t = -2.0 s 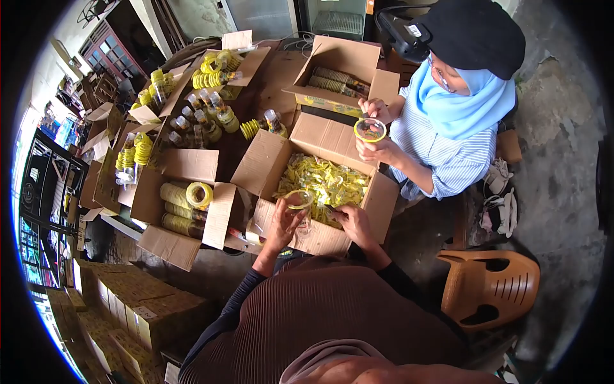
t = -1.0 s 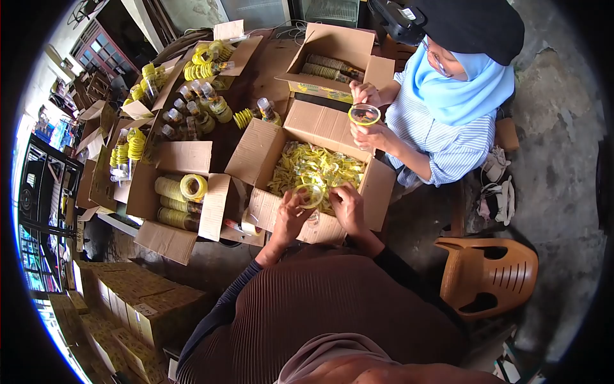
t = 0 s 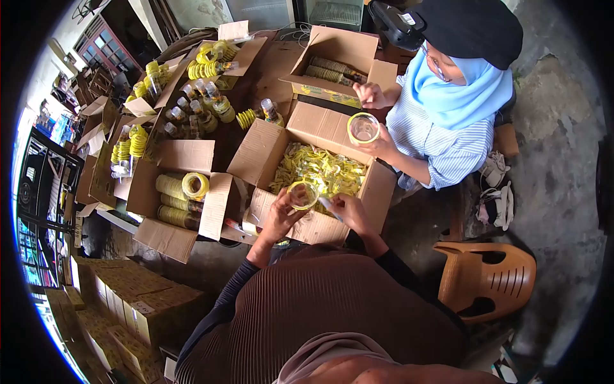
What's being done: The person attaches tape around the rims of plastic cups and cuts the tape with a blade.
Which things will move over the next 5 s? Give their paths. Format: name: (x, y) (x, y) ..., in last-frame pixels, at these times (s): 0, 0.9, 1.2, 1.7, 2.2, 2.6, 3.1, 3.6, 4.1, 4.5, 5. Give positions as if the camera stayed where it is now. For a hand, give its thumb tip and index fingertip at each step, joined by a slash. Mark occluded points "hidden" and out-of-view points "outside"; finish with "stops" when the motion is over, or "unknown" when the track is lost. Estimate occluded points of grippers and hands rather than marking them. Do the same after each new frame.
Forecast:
clear plastic cup with yellow rim: (301, 197) (306, 200) (308, 187) (303, 205) (304, 211) (309, 213) (314, 215) (316, 212) (289, 210) (293, 205) (302, 202)
small metal blade: (328, 205) (322, 225) stops
left hand: (308, 208)/(304, 199) (307, 213)/(295, 177) (309, 209)/(288, 176) (293, 201)/(292, 189) (304, 206)/(304, 198) (307, 209)/(305, 206) (311, 209)/(308, 211) (311, 208)/(312, 204) (281, 203)/(283, 199) (283, 194)/(282, 190) (313, 218)/(297, 186)
right hand: (330, 204)/(334, 200) (321, 193)/(322, 194) (322, 188)/(323, 188) (311, 203)/(316, 187) (314, 204)/(316, 201) (313, 208)/(316, 205) (317, 210)/(323, 207) (321, 203)/(326, 201) (350, 192)/(353, 192) (326, 196)/(325, 191) (318, 198)/(320, 201)

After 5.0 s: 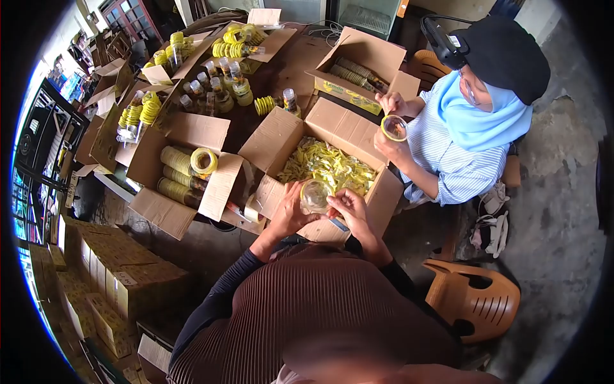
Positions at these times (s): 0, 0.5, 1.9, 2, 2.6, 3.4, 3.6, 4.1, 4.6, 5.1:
clear plastic cup with yellow rim: (315, 196) (301, 195) (310, 200) (311, 200) (322, 209) (319, 224) (315, 224) (310, 221) (320, 217) (326, 222)
small metal blade: (338, 224) (329, 217) (331, 214) (331, 214) (338, 215) hidden hidden hidden hidden hidden
left hand: (323, 213)/(313, 179) (310, 205)/(300, 183) (311, 214)/(309, 188) (310, 213)/(309, 186) (320, 219)/(318, 193) (322, 235)/(316, 210) (319, 236)/(311, 210) (317, 234)/(304, 214) (324, 229)/(314, 208) (328, 233)/(321, 212)
right hand: (332, 194)/(332, 197) (332, 219)/(336, 210) (333, 217)/(336, 211) (334, 216)/(337, 209) (337, 199)/(340, 193) (328, 210)/(329, 206) (321, 211)/(322, 206) (314, 209)/(314, 205) (324, 204)/(325, 199) (330, 209)/(331, 205)

